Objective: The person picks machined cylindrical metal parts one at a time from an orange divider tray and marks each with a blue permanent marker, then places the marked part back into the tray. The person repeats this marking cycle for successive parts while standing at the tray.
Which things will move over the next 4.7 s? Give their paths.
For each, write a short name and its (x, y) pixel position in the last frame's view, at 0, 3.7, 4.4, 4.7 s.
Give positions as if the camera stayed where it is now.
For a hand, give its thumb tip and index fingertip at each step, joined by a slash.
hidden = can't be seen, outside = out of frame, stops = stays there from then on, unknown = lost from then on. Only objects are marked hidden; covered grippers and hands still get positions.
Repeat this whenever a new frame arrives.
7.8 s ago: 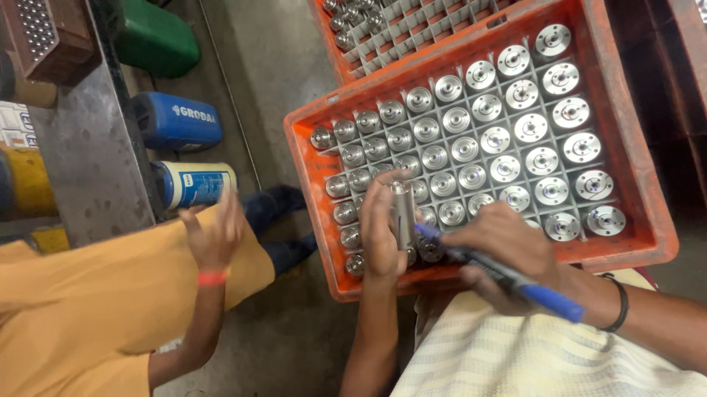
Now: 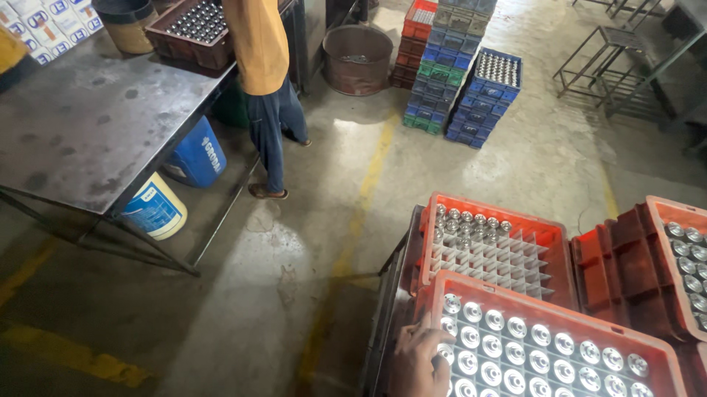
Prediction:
left hand: (436, 359)/(449, 340) (355, 356)/(357, 351) (440, 330)/(429, 305) (437, 330)/(427, 303)

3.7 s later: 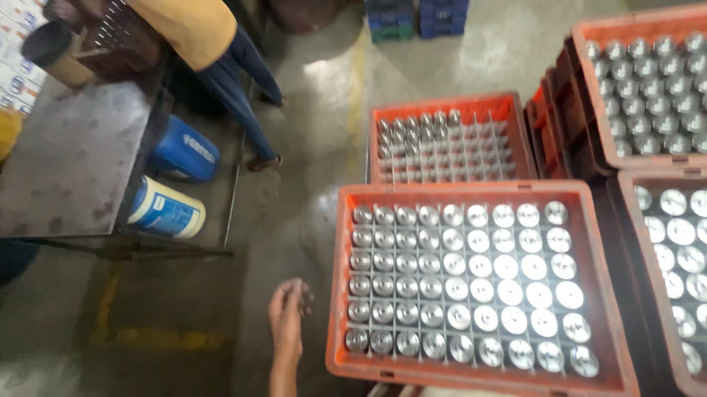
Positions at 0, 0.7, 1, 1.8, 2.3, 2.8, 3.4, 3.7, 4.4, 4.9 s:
blue permanent marker: hidden hidden hidden outside (499, 391) (512, 386) outside (540, 391) outside outside
machined metal cylinder: (362, 215) (362, 215) (360, 219) (416, 304) (414, 305) (362, 224) stops
machined metal cylinder: (381, 342) (381, 342) (381, 342) (381, 342) (381, 342) (381, 342) (379, 348) (356, 336) (406, 324) (393, 331)
left hand: (297, 277)/(302, 273) (363, 233)/(348, 215) (365, 234)/(350, 213) (394, 279)/(425, 286) (405, 288)/(413, 280) (358, 225)/(351, 211) (385, 366)/(365, 349) (360, 344)/(349, 323) (385, 302)/(412, 303) (383, 320)/(394, 318)
right hand: (515, 378)/(501, 347) (519, 354)/(510, 325) (520, 343)/(513, 314) (464, 365)/(459, 345) (458, 373)/(454, 350) (478, 362)/(475, 338) (500, 370)/(493, 349) (499, 367)/(494, 345) (444, 395)/(438, 373) outside/(437, 379)

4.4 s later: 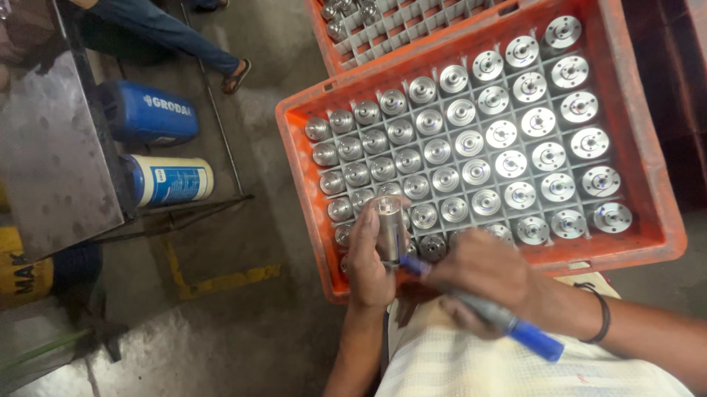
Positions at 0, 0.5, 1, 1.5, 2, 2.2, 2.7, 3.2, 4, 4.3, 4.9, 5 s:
blue permanent marker: (481, 307) (476, 318) (538, 278) (559, 282) (492, 323) (493, 322) (553, 290) (593, 298) (528, 329) (620, 294) (579, 352) (583, 339)
machined metal cylinder: (390, 229) (375, 244) hidden hidden hidden hidden hidden hidden hidden hidden (378, 262) (378, 262)
machined metal cylinder: (404, 251) (404, 251) (404, 251) (394, 258) (398, 229) (395, 232) (405, 259) hidden hidden hidden hidden hidden
machined metal cylinder: (432, 246) (432, 246) (432, 246) (432, 246) (432, 246) (432, 246) (432, 246) (408, 250) (427, 237) (424, 255) hidden hidden
machined metal cylinder: (463, 243) (463, 243) (463, 243) (463, 243) (463, 243) (463, 243) (463, 243) (463, 243) (463, 243) (463, 243) (450, 229) (457, 227)
left hand: (365, 211)/(398, 201) (365, 233)/(380, 225) (406, 248)/(388, 247) (414, 265)/(389, 244) (377, 214)/(405, 204) (398, 222)/(393, 201) (406, 276)/(399, 248) (438, 259)/(419, 227) (420, 222)/(428, 207) (432, 263)/(422, 246) (429, 204)/(456, 197) (439, 204)/(470, 201)
right hand: (444, 292)/(432, 272) (442, 300)/(432, 279) (495, 263)/(481, 240) (513, 264)/(499, 237) (457, 302)/(447, 280) (458, 302)/(449, 279) (509, 272)/(497, 247) (533, 283)/(519, 255) (494, 307)/(483, 284) (568, 273)/(557, 243) (535, 326)/(528, 302) (538, 313)/(529, 292)

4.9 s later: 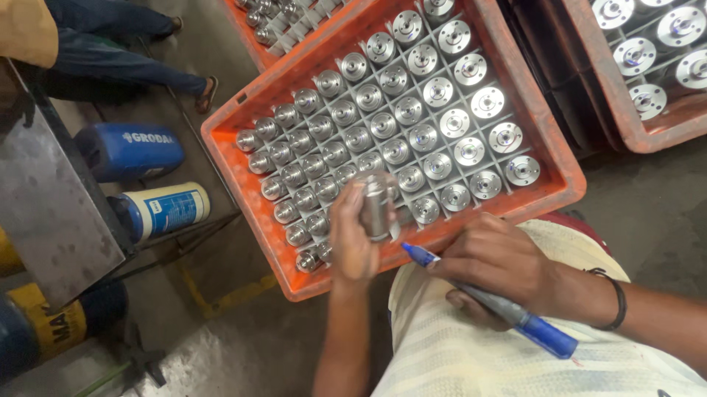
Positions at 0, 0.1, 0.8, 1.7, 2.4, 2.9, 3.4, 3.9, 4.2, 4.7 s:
blue permanent marker: (489, 299) (490, 287) (524, 270) (595, 251) (539, 266) (574, 255) (514, 256) (428, 302) (401, 320) (412, 312)
machined metal cylinder: (377, 206) (387, 203) (382, 216) hidden hidden hidden (396, 218) stops
machined metal cylinder: (425, 208) (425, 208) (425, 208) (411, 218) (412, 200) (422, 214) (427, 205) stops
machined metal cylinder: (308, 260) (308, 260) (308, 260) (308, 260) (308, 260) (308, 260) (312, 255) (297, 268) (328, 249) (309, 269)
left hand: (347, 188)/(376, 175) (362, 185)/(393, 176) (390, 220)/(385, 203) (433, 213)/(410, 196) (415, 183)/(412, 165) (408, 221)/(402, 209) (318, 265)/(302, 257) (261, 257)/(288, 233) (292, 237)/(327, 217) (291, 257)/(300, 236)
right hand: (449, 283)/(444, 262) (448, 271)/(441, 252) (476, 263)/(466, 240) (537, 236)/(525, 207) (489, 262)/(479, 236) (523, 243)/(513, 211) (467, 240)/(459, 220) (396, 291)/(384, 273) (371, 307)/(357, 292) (382, 308)/(368, 290)

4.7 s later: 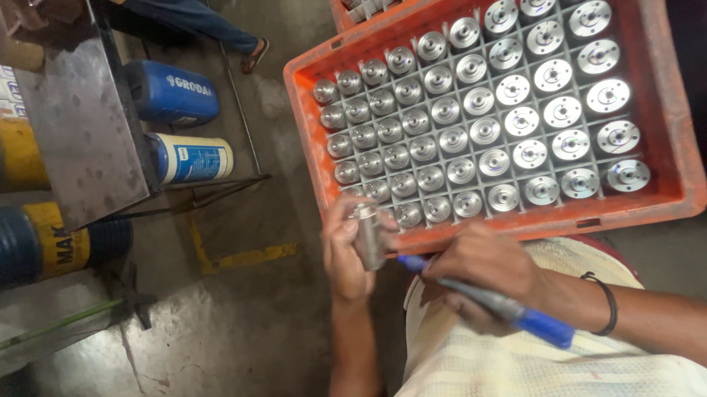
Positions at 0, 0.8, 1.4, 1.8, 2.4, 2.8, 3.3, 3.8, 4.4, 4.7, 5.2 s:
blue permanent marker: (485, 298) outside outside outside outside outside outside outside outside outside outside
machined metal cylinder: (529, 154) (529, 154) (529, 154) (529, 154) (523, 152) (542, 158) (514, 159) hidden hidden hidden hidden
machined metal cylinder: (571, 144) (571, 144) (571, 144) (571, 144) (571, 144) (571, 144) (571, 144) (562, 151) (556, 161) (559, 164) hidden
left hand: (354, 218)/(364, 200) (464, 192)/(453, 180) (512, 156)/(493, 155) (524, 170)/(488, 150) (507, 135)/(522, 111) (510, 137)/(545, 127) (534, 156)/(522, 145) (585, 153)/(549, 132) (551, 137)/(553, 122) (574, 146)/(557, 135) (573, 124)/(543, 107)
right hand: (451, 287)/(437, 267) (675, 215)/(659, 182) outside/(691, 171) (673, 208)/(662, 176) outside (680, 224)/(667, 198) (705, 211)/(687, 188) outside (680, 217)/(658, 198) (700, 227)/(663, 202) outside

